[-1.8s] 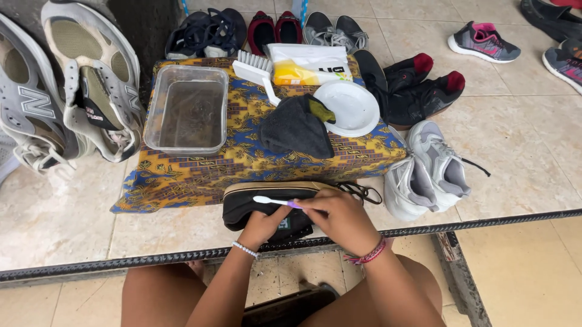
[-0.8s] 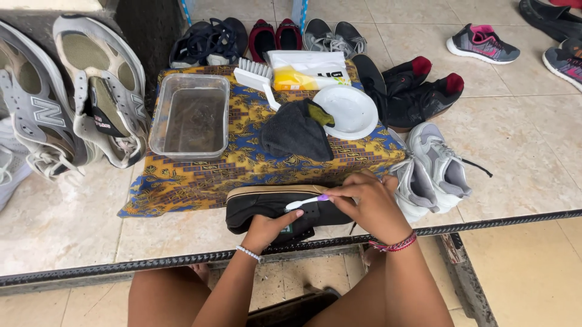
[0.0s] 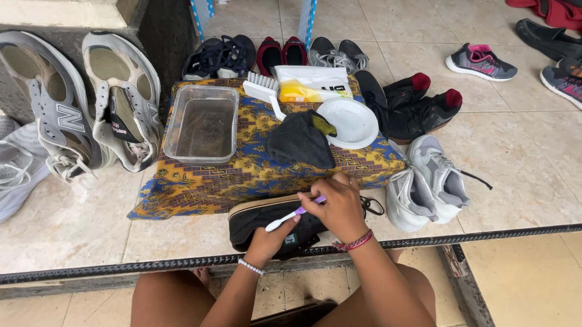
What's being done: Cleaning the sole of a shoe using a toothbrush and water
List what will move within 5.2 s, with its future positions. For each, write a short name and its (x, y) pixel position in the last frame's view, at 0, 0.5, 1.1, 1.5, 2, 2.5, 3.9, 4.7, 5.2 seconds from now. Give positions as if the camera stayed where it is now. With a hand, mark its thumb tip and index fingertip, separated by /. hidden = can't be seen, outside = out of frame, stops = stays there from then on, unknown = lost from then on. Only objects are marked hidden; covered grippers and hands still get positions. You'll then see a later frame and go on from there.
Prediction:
purple and white toothbrush: (302, 210) (314, 191) (321, 190) (309, 203) (325, 193) (346, 185) (220, 140) (314, 193) (348, 193)
left hand: (293, 228)/(286, 217) (286, 221)/(280, 212) (285, 222)/(280, 218) (287, 219)/(282, 216) (289, 216)/(282, 215) (282, 216)/(277, 218) (287, 211)/(279, 230) (286, 210)/(269, 226) (285, 217)/(281, 215)
right hand: (300, 193)/(316, 197) (321, 175)/(330, 185) (334, 175)/(338, 184) (318, 191)/(326, 200) (338, 178)/(346, 190) (362, 171)/(368, 183) (225, 143)/(242, 145) (313, 180)/(324, 195) (351, 176)/(368, 188)

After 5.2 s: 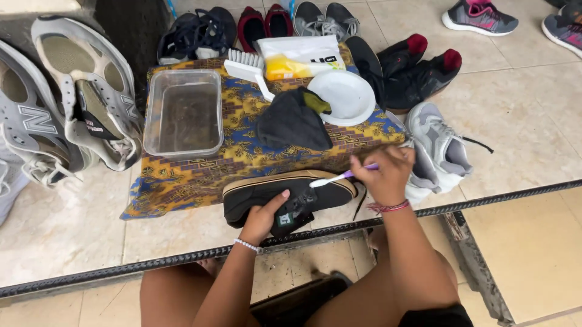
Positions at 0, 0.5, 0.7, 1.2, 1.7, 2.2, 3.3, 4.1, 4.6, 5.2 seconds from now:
purple and white toothbrush: (347, 174) (340, 174) (329, 190) (330, 202) (338, 188) (302, 180) (242, 122) (308, 198) (304, 195) (332, 191)
left hand: (284, 203)/(279, 201) (287, 200)/(281, 204) (289, 201)/(282, 207) (288, 206)/(282, 213) (289, 204)/(281, 213) (286, 194)/(288, 213) (283, 193)/(283, 215) (286, 199)/(273, 211) (284, 193)/(283, 195) (285, 200)/(279, 210)
right hand: (349, 156)/(368, 167) (341, 155)/(362, 166) (330, 170)/(350, 182) (330, 182)/(349, 190) (336, 169)/(357, 176) (314, 193)/(307, 177) (263, 130)/(249, 108) (324, 201)/(304, 195) (318, 202)/(304, 192) (345, 192)/(329, 185)

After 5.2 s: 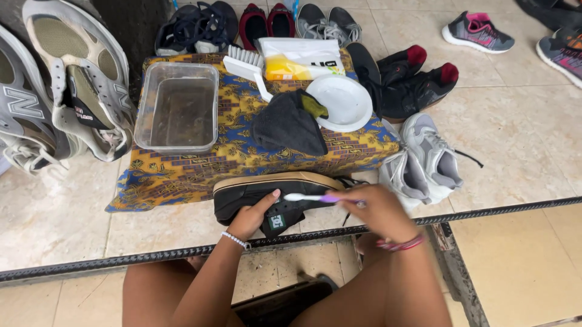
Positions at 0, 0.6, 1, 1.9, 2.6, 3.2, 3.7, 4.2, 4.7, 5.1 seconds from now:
black sneaker with tan sole: (277, 197) (278, 198) (277, 197) (253, 197) (245, 202) (250, 197) (255, 197) (256, 199) (261, 199) (277, 198)
purple and white toothbrush: (326, 198) (326, 191) (333, 192) (317, 186) (220, 115) (276, 135) (330, 184) (335, 176) (330, 173) (313, 185)
left hand: (277, 203)/(271, 212) (279, 202)/(273, 207) (278, 201)/(270, 217) (258, 199)/(250, 220) (264, 208)/(248, 216) (261, 202)/(260, 206) (265, 208)/(256, 195) (265, 212)/(257, 201) (276, 215)/(262, 208) (286, 221)/(275, 210)
right hand: (338, 200)/(322, 192) (325, 181)/(348, 187) (336, 175)/(352, 181) (321, 168)/(338, 178) (206, 118)/(247, 115) (288, 127)/(303, 142) (331, 170)/(348, 177) (343, 161)/(355, 171) (340, 157)/(352, 173) (315, 171)/(332, 177)

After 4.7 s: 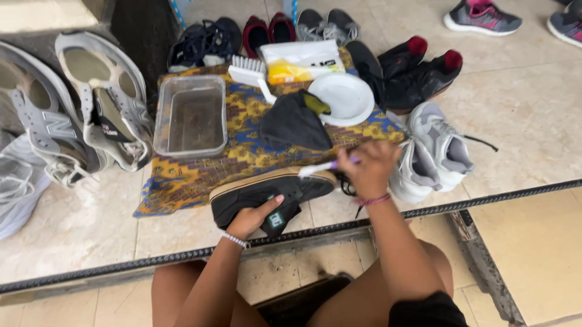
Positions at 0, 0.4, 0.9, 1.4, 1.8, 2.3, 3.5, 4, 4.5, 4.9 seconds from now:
black sneaker with tan sole: (271, 194) (287, 194) (297, 196) (297, 197) (295, 198) (296, 200) (295, 202) (294, 202) (299, 205) (300, 207)
purple and white toothbrush: (334, 164) (319, 177) (311, 164) (305, 177) (313, 167) (316, 170) (216, 137) (226, 151) (291, 219) (326, 210)
left hand: (286, 208)/(273, 204) (297, 215)/(286, 206) (302, 215)/(300, 206) (300, 215)/(300, 207) (300, 207)/(295, 209) (241, 228)/(245, 232) (271, 213)/(245, 193) (270, 213)/(244, 190) (271, 213)/(249, 196) (275, 217)/(246, 200)
right hand: (342, 148)/(355, 163) (320, 164)/(337, 168) (311, 149)/(333, 161) (306, 161)/(326, 174) (312, 155)/(335, 165) (321, 155)/(334, 167) (230, 147)/(218, 139) (243, 170)/(227, 146) (298, 239)/(291, 215) (325, 227)/(318, 222)

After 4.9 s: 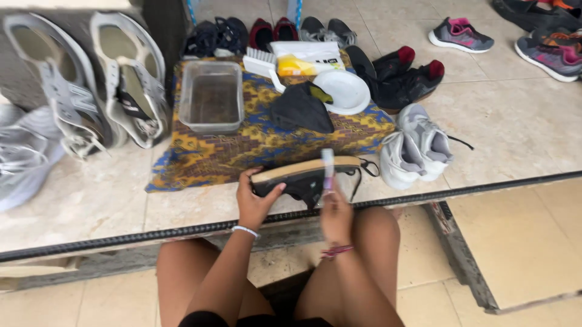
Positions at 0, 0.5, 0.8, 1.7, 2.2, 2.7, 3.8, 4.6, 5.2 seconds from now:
purple and white toothbrush: (328, 181) (298, 194) (298, 190) (279, 184) (327, 173) (349, 174) (341, 178) (277, 183) (344, 173)
left hand: (283, 187)/(257, 171) (285, 184)/(258, 169) (285, 186)/(258, 171) (281, 181)/(257, 166) (283, 179)/(258, 166) (279, 175)/(257, 167) stops
right hand: (327, 196)/(321, 192) (303, 215)/(297, 187) (306, 208)/(295, 193) (294, 195)/(276, 184) (330, 186)/(323, 172) (348, 193)/(343, 188) (339, 191)/(347, 171) (286, 198)/(273, 179) (337, 186)/(346, 168)

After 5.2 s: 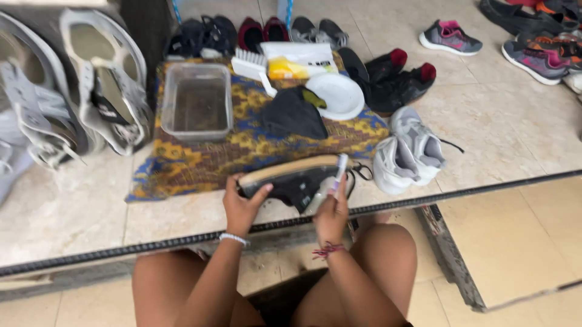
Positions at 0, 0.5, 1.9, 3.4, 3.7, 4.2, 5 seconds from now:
black sneaker with tan sole: (295, 180) (294, 181) (297, 186) (295, 197) stops
purple and white toothbrush: (337, 182) (349, 181) (316, 192) (343, 200) (351, 196) (339, 199) (324, 201)
left hand: (268, 188)/(243, 176) (270, 187)/(244, 177) (272, 193)/(246, 181) (275, 206)/(246, 190) (273, 204)/(245, 190) stops
right hand: (330, 196)/(339, 177) (345, 191)/(352, 173) (315, 210)/(314, 178) (339, 211)/(346, 187) (349, 204)/(357, 185) (340, 210)/(344, 187) (322, 214)/(325, 189)

